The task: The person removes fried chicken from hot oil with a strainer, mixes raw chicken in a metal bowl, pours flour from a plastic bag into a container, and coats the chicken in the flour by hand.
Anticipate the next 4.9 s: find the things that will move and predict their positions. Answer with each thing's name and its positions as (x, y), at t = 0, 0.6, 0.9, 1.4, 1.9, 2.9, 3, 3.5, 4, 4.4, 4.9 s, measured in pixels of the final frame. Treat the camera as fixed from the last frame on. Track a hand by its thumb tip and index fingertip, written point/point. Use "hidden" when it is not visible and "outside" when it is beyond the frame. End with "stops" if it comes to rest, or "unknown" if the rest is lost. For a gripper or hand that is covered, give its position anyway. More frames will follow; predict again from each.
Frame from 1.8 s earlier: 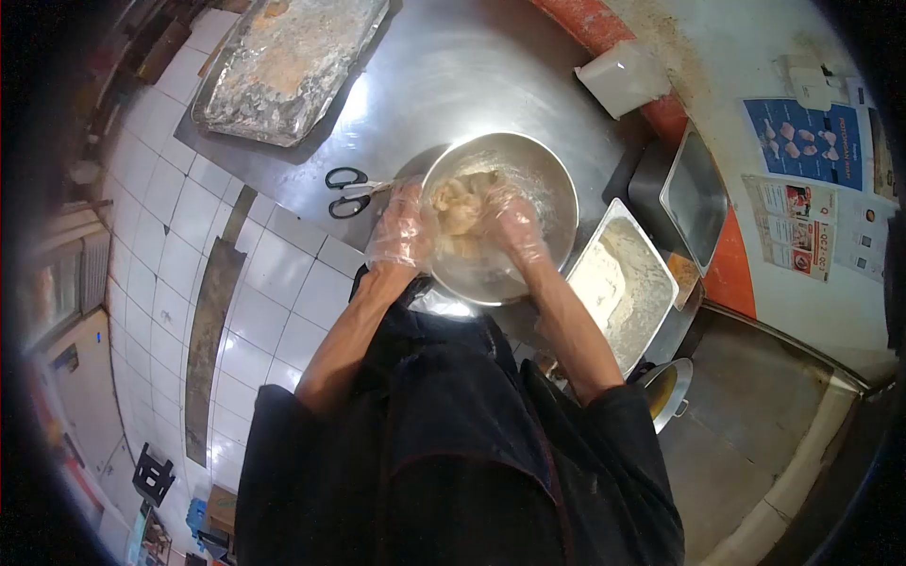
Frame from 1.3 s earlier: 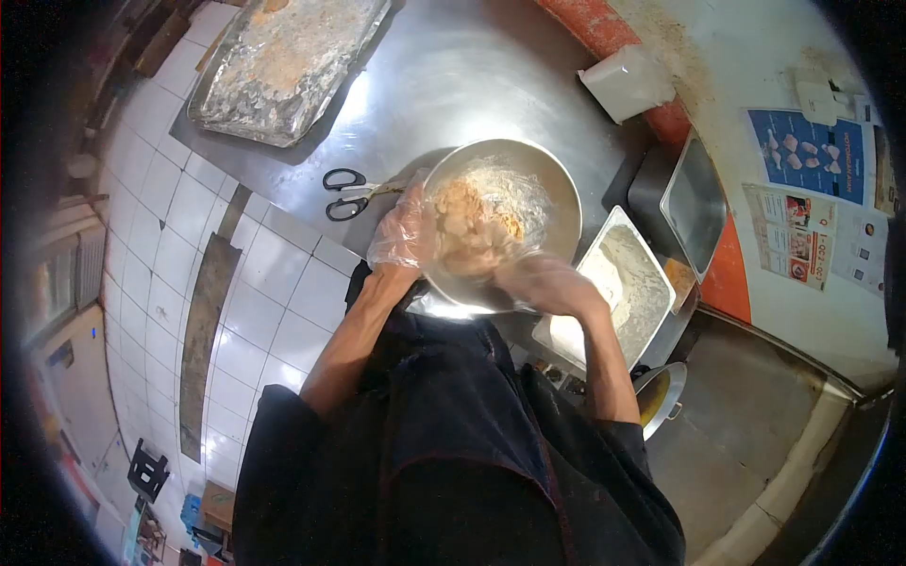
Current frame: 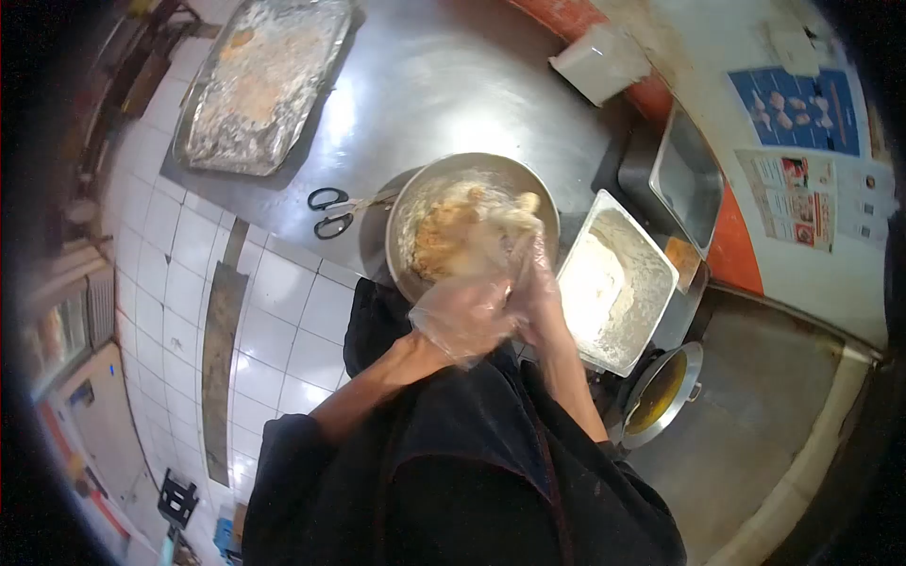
round metal mixing bowl: (471, 233) (470, 236) (471, 238) (476, 231) (480, 217) (487, 217) (488, 218) (488, 218) (491, 208) (488, 213) (482, 226)
clump of battered raw chicken: (450, 233) (452, 243) (465, 273) (470, 269) (493, 221) (482, 218) (482, 221) (482, 221) (491, 219) (477, 231) (455, 251)
left hand: (509, 317)/(507, 286) (406, 253)/(386, 238) (405, 233)/(389, 216) (406, 221)/(395, 204) (413, 224)/(392, 204) (418, 216)/(396, 196) (417, 219)/(387, 197) (516, 314)/(527, 305) (430, 219)/(411, 201) (422, 218)/(412, 200) (418, 224)/(405, 209)
right hand: (535, 243)/(515, 231) (450, 244)/(460, 206) (476, 274)/(465, 252) (447, 255)/(482, 259) (479, 256)/(489, 263) (521, 266)/(511, 259) (545, 259)/(533, 246) (525, 238)/(501, 221) (453, 202)/(470, 192) (479, 203)/(492, 200) (470, 234)/(452, 233)

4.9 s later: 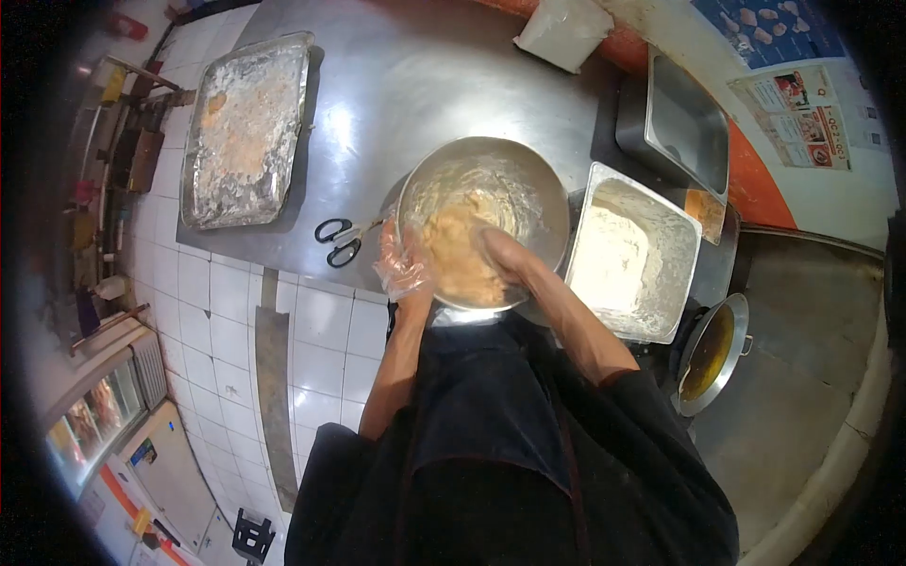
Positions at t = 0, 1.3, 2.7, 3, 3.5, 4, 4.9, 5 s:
left hand: (416, 235)/(402, 223) (405, 217)/(403, 217) (539, 321)/(547, 303) (528, 333)/(543, 311) (527, 333)/(546, 316) (425, 256)/(408, 245) (418, 235)/(417, 228) (419, 236)/(420, 228)
right hand: (474, 232)/(457, 235) (451, 212)/(455, 213) (555, 258)/(526, 262) (564, 234)/(519, 233) (567, 202)/(518, 200) (462, 215)/(479, 174) (448, 233)/(474, 224) (443, 230)/(459, 228)

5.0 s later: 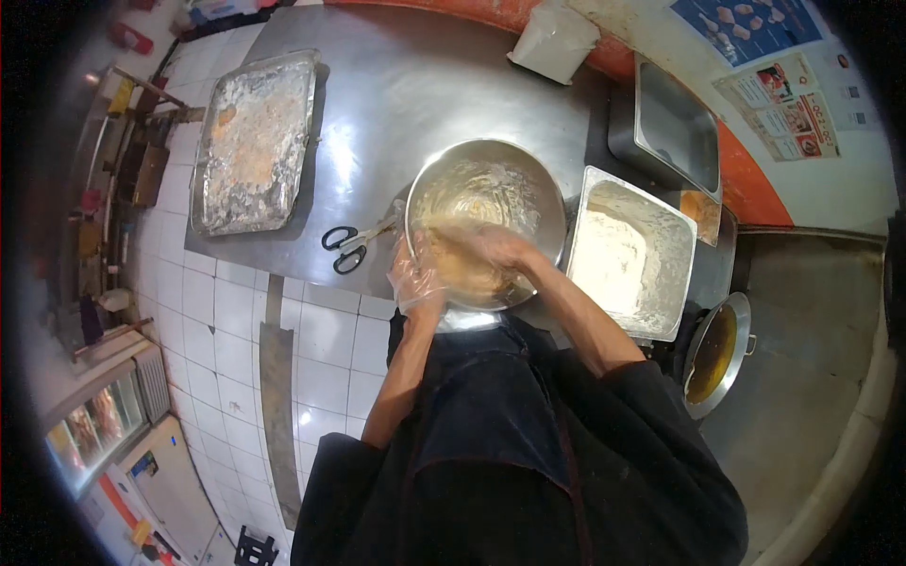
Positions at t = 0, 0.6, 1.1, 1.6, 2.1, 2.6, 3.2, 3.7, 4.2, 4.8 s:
clump of battered raw chicken: (462, 258) (456, 260) (479, 216) (506, 190) (547, 183) (667, 201) (608, 275) stops
small raw chicken piece: hidden hidden hidden hidden hidden (607, 148) (548, 179) stops
left hand: (422, 236)/(423, 231) (399, 235)/(401, 233) (410, 235)/(398, 226) (414, 230)/(407, 224) (414, 228)/(412, 226) (412, 230)/(414, 225) (411, 232)/(409, 228) (619, 323)/(626, 296) (610, 345)/(632, 337) (548, 176)/(539, 157)
right hand: (445, 232)/(461, 233) (449, 215)/(433, 238) (502, 168)/(479, 182) (555, 143)/(508, 141) (622, 153)/(568, 131) (741, 194)/(709, 149) (694, 302)/(685, 289) (686, 290)/(653, 270) (682, 286)/(663, 261) (679, 267)/(662, 251)

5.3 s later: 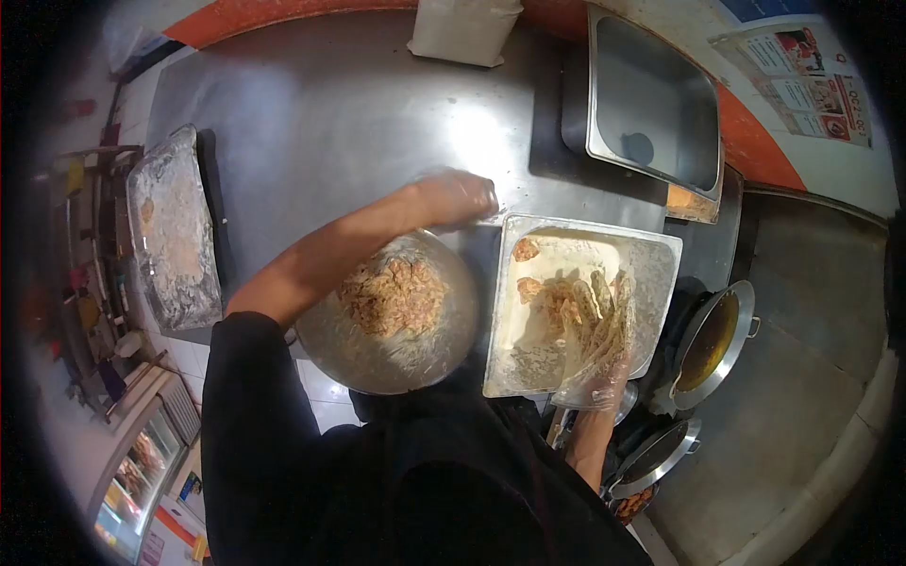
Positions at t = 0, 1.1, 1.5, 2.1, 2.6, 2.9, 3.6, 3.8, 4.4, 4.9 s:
round metal mixing bowl: (386, 307) (380, 317) (387, 341) (398, 359) (386, 356) (387, 355) (383, 351) (385, 345) (386, 346) (382, 363)
clump of battered raw chicken: (565, 307) (565, 307) (565, 307) (565, 307) (537, 351) (552, 313) (540, 346) stops
left hand: (472, 215)/(483, 203) (319, 325)/(294, 304) (322, 348)/(312, 325) (342, 362)/(332, 341) (318, 353)/(308, 332) (319, 348)/(309, 328) (316, 347)/(308, 327) (322, 347)/(313, 327) (320, 342)/(311, 322) (318, 348)/(312, 331)
right hand: (631, 310)/(620, 281) (357, 341)/(363, 289) (374, 343)/(374, 310) (366, 364)/(367, 335) (533, 441)/(515, 383) (581, 383)/(584, 363) (593, 379)/(606, 347) (617, 328)/(615, 309) (670, 416)/(633, 357) (369, 342)/(366, 325)

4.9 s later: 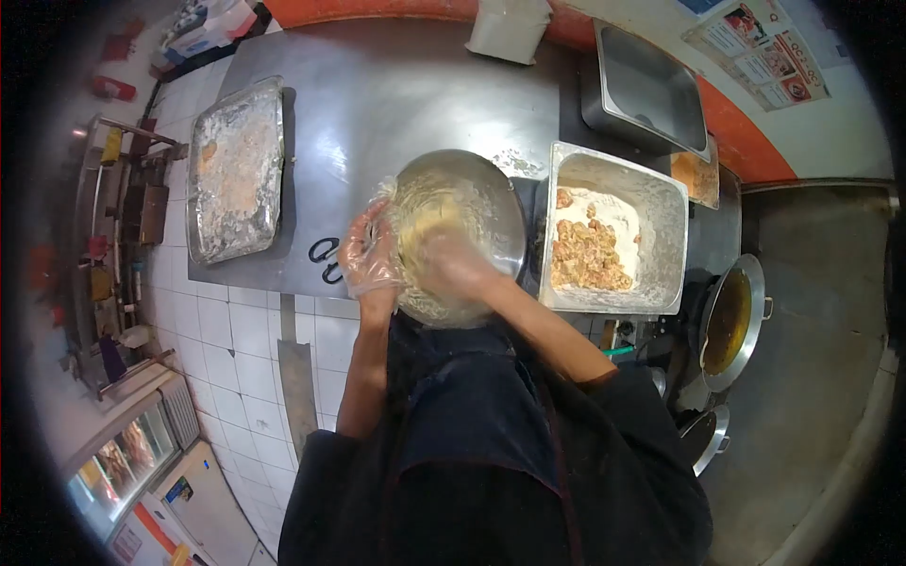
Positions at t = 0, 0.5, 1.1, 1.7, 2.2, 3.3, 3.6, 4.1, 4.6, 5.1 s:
round metal mixing bowl: (454, 238) (467, 234) (447, 228) (449, 220) (451, 214) (441, 214) (445, 213) (439, 211) (441, 214) (445, 219)
batter-covered plastic glove: hidden hidden (690, 236) (665, 238) (693, 244) (471, 203) (423, 238) (414, 257) (419, 249) (498, 232)
left hand: (392, 227)/(391, 207) (410, 236)/(406, 222) (378, 223)/(371, 210) (379, 216)/(368, 202) (379, 208)/(367, 192) (377, 242)/(354, 226) (392, 255)/(374, 240) (389, 260)/(356, 246) (390, 253)/(364, 239) (382, 236)/(366, 229)
right hand: (428, 258)/(426, 243) (438, 270)/(435, 257) (674, 235)/(671, 213) (695, 232)/(697, 223) (732, 244)/(728, 234) (525, 229)/(509, 214) (439, 246)/(438, 238) (435, 269)/(426, 249) (432, 247)/(428, 236) (527, 223)/(516, 210)

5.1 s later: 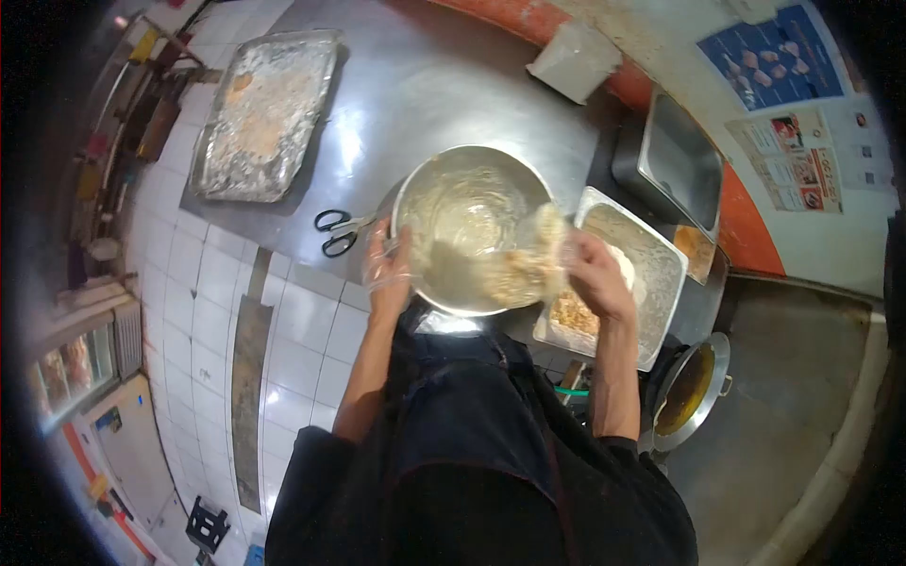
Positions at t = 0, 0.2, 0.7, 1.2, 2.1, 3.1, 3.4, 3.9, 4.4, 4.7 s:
batter-covered plastic glove: (528, 260) (705, 278) (652, 289) (659, 293) (676, 296) (573, 208) (210, 40) hidden hidden hidden
left hand: (407, 229)/(390, 216) (408, 238)/(392, 225) (382, 229)/(366, 210) (372, 245)/(357, 231) (369, 251)/(356, 244) (175, 289)/(181, 282) (167, 329)/(174, 323) (141, 317)/(147, 279) (206, 247)/(220, 230) (322, 339)/(328, 319)
right hand: (559, 260)/(549, 244) (704, 290)/(701, 269) (667, 285)/(665, 287) (672, 298)/(672, 298) (671, 306)/(667, 308) (614, 228)/(621, 209) (218, 13)/(229, 1) (167, 201)/(176, 186) (316, 323)/(317, 307) (353, 363)/(349, 353)

